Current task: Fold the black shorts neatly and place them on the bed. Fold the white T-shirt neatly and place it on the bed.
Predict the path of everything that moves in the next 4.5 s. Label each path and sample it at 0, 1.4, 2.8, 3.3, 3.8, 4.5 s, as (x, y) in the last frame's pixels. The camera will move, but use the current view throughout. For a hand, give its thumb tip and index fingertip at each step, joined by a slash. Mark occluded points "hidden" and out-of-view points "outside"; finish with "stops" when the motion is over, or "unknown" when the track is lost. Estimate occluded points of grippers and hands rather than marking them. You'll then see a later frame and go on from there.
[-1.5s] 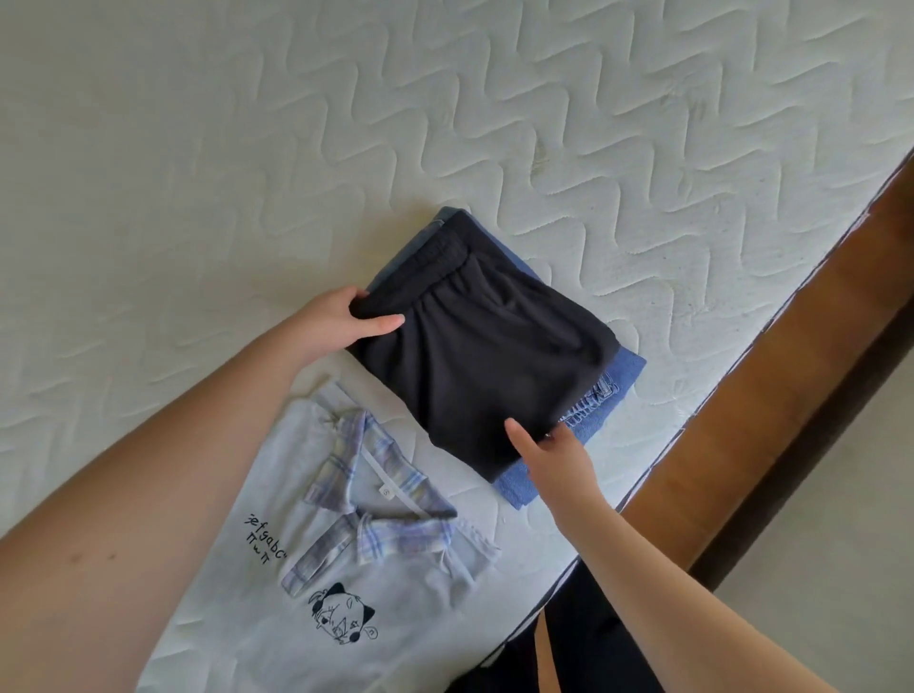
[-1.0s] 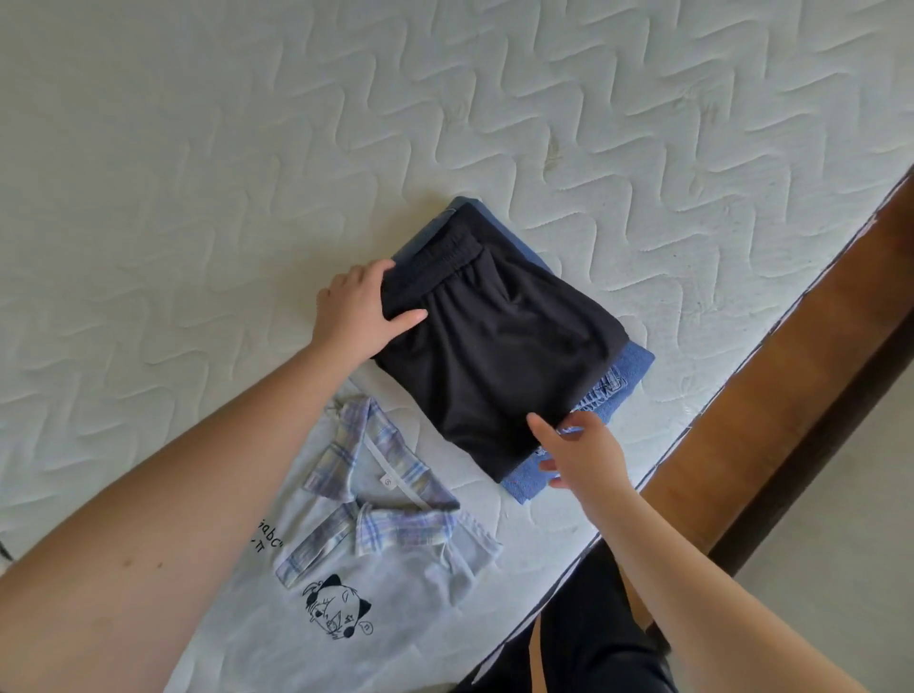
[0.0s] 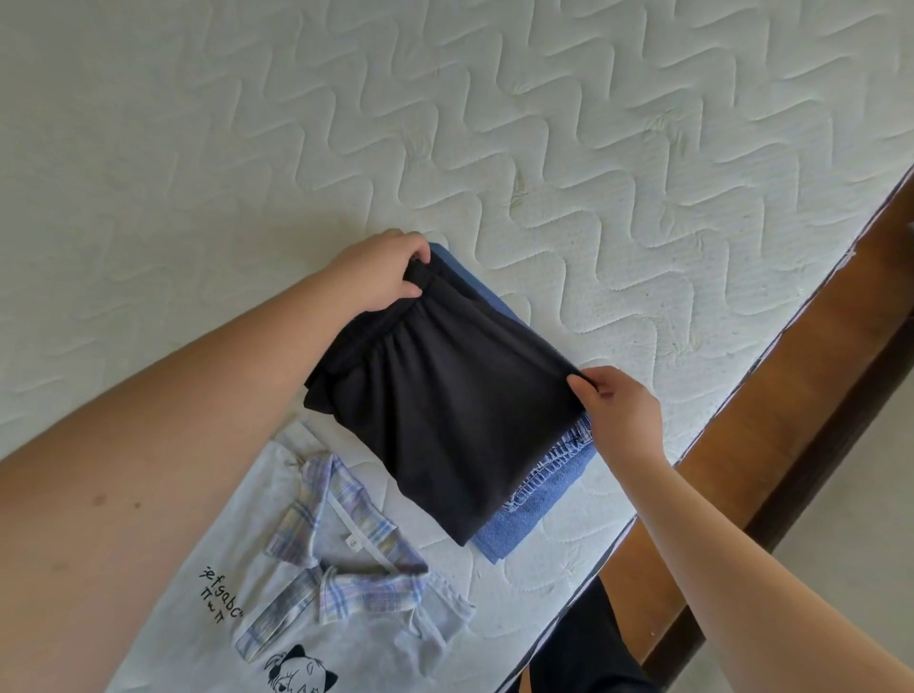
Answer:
left hand: (419, 290)/(425, 263) (427, 399)/(395, 352) unknown
right hand: (574, 375)/(570, 378) (428, 359)/(412, 303) unknown

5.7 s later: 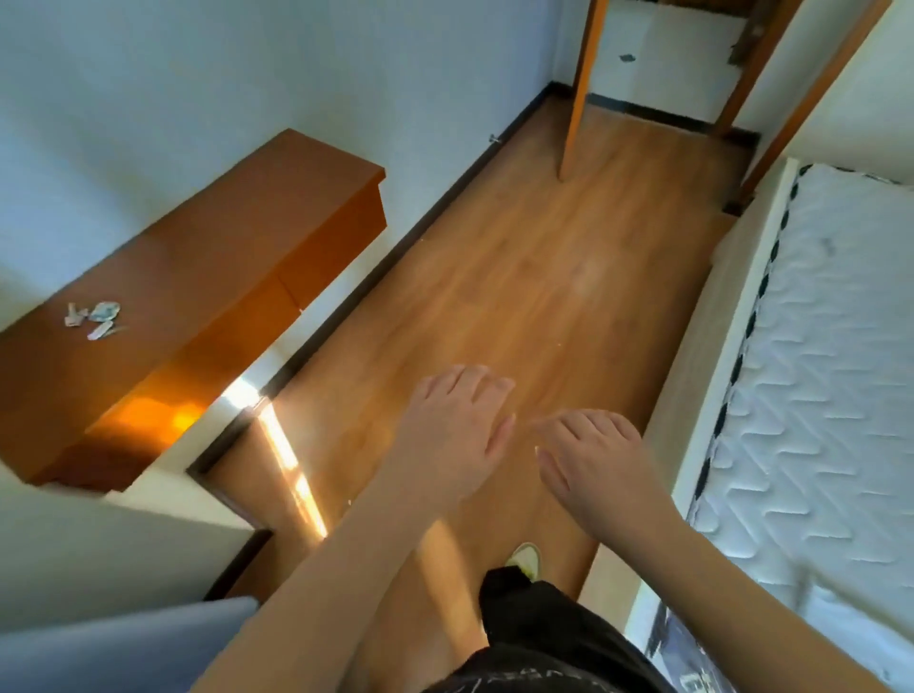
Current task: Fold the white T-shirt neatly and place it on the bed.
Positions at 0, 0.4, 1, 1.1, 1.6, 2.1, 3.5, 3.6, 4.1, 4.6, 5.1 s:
left hand: (505, 413)/(500, 385) (563, 277)/(555, 273) (584, 118)/(582, 117) (600, 100)/(597, 101) (751, 59)/(751, 55) outside/(747, 5) outside outside outside outside outside
right hand: (539, 450)/(540, 435) (591, 308)/(592, 294) (617, 159)/(616, 154) (635, 143)/(635, 144) (784, 84)/(784, 91) (784, 35)/(788, 38) outside outside outside outside outside

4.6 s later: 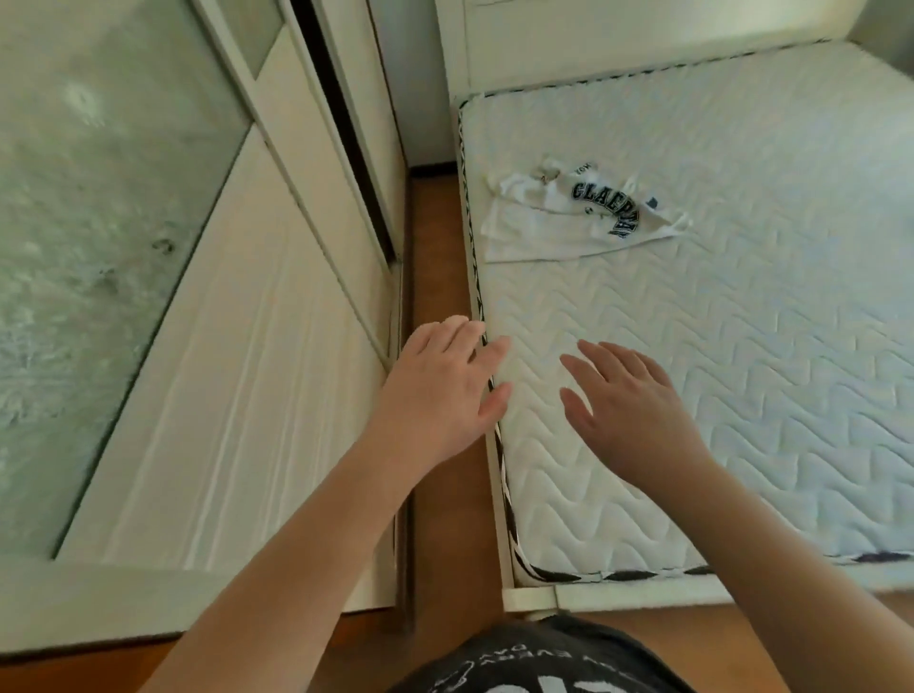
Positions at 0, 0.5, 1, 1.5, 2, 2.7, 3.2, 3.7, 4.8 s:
left hand: (505, 378)/(497, 340) (595, 264)/(596, 240) (666, 193)/(682, 191) (663, 205)/(706, 190) (566, 163)/(581, 159) (522, 120)/(535, 123) (502, 120)/(514, 113) (489, 128)/(497, 125) (502, 204)/(496, 207)
right hand: (567, 396)/(572, 364) (640, 302)/(651, 288) (660, 264)/(684, 260) (672, 250)/(711, 241) (589, 199)/(613, 188) (530, 161)/(548, 151) (531, 126)/(543, 118) (516, 136)/(522, 133) (522, 166)/(527, 165)

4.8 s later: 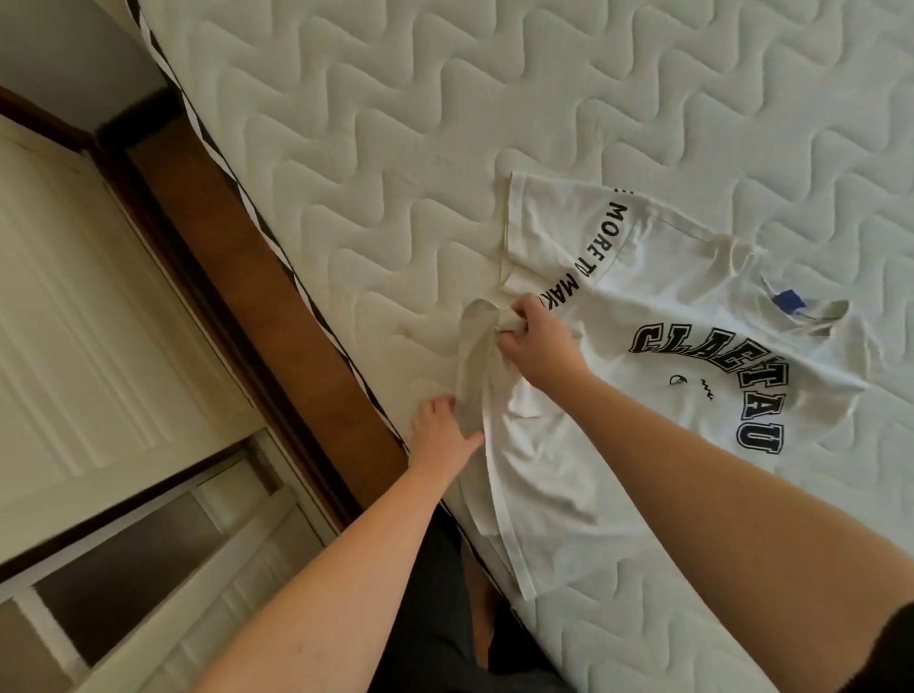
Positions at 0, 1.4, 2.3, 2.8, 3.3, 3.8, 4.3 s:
white T-shirt with black lettering: (643, 397) outside outside outside (870, 632) (840, 632) (833, 619)
left hand: (484, 428)/(454, 400) outside unknown
right hand: (502, 334)/(512, 322) outside unknown

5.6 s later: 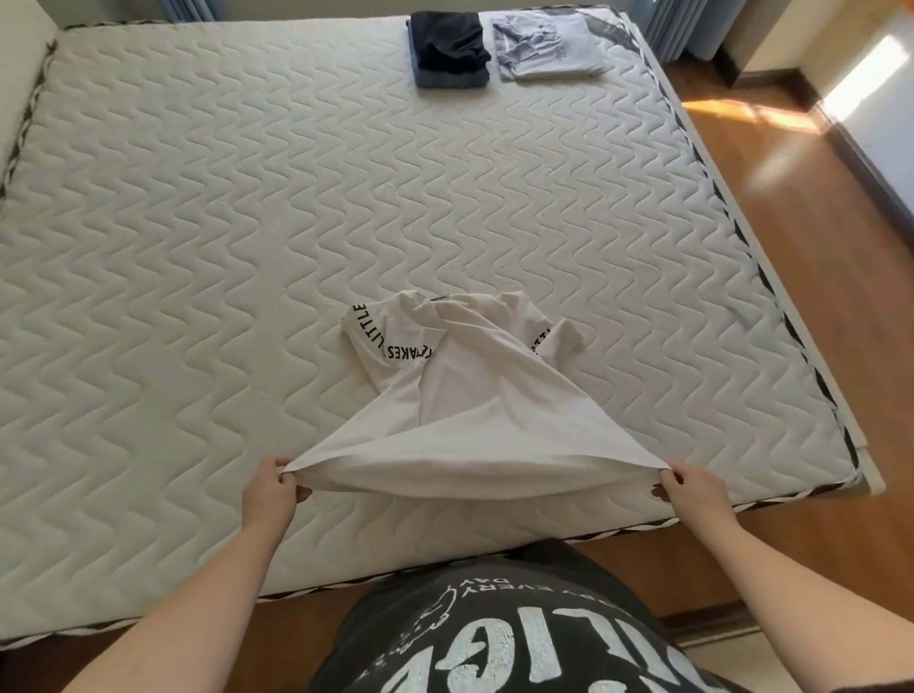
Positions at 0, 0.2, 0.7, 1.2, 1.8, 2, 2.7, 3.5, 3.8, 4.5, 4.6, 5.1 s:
white T-shirt with black lettering: (471, 397) (472, 401) (481, 362) (490, 31) (486, 176) (485, 245) (496, 335) (489, 368) (495, 373) (504, 392) stops
left hand: (282, 477)/(293, 467) (318, 455)/(327, 444) (383, 284)/(382, 284) outside (354, 180)/(350, 178) (364, 300)/(354, 302) (375, 456)/(378, 463) (386, 519)/(377, 521) (380, 529)/(372, 533) (413, 401)/(410, 400) (418, 370)/(415, 367) (417, 268)/(402, 250)
right hand: (667, 475)/(649, 479) (650, 456)/(632, 447) (598, 283)/(598, 284) outside (657, 176)/(656, 184) (640, 295)/(638, 301) (657, 429)/(654, 433) (658, 478)/(666, 485) (663, 487)/(675, 494) (608, 385)/(612, 379) (598, 360)/(600, 354) (557, 260)/(566, 246)

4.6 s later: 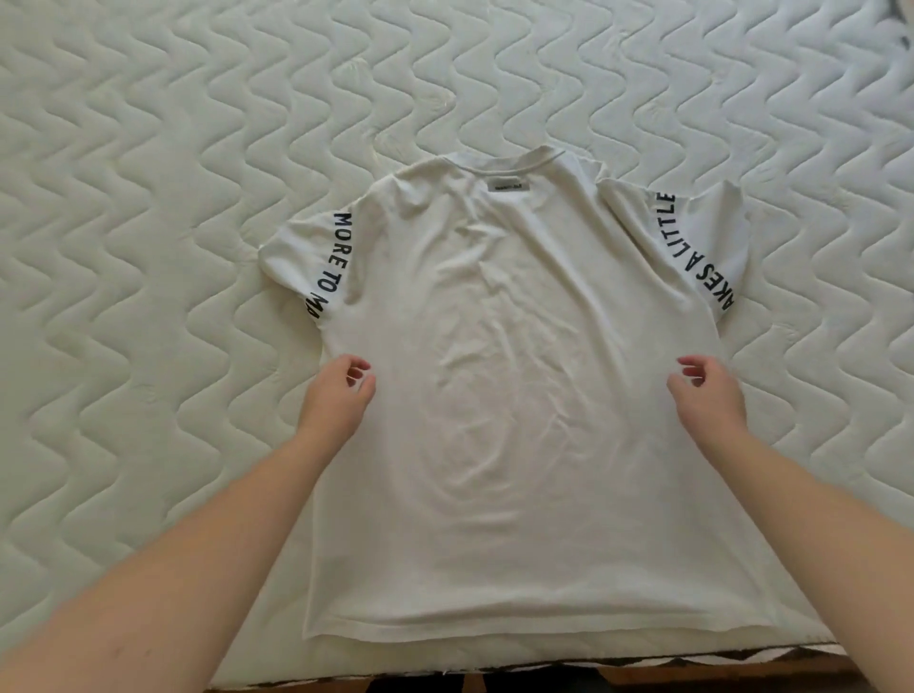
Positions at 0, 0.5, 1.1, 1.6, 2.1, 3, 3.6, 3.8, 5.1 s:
white T-shirt with black lettering: (521, 393) (521, 393) (504, 369) (513, 368) (514, 357) (502, 363) (474, 357) (474, 353) (482, 332)
left hand: (369, 377)/(367, 371) (386, 203)/(365, 173) (358, 194)/(340, 210) (366, 197)/(357, 194) (414, 166)/(409, 162) (667, 262)/(664, 207) (658, 249)/(666, 210) (656, 253)/(667, 216) (659, 257)/(669, 220)
right hand: (672, 378)/(677, 365) (621, 195)/(639, 172) (655, 180)/(678, 191) (630, 180)/(629, 166) (579, 154)/(585, 149) (716, 224)/(745, 219) (790, 284)/(811, 290) (771, 273)/(782, 278) (773, 280)/(772, 281)

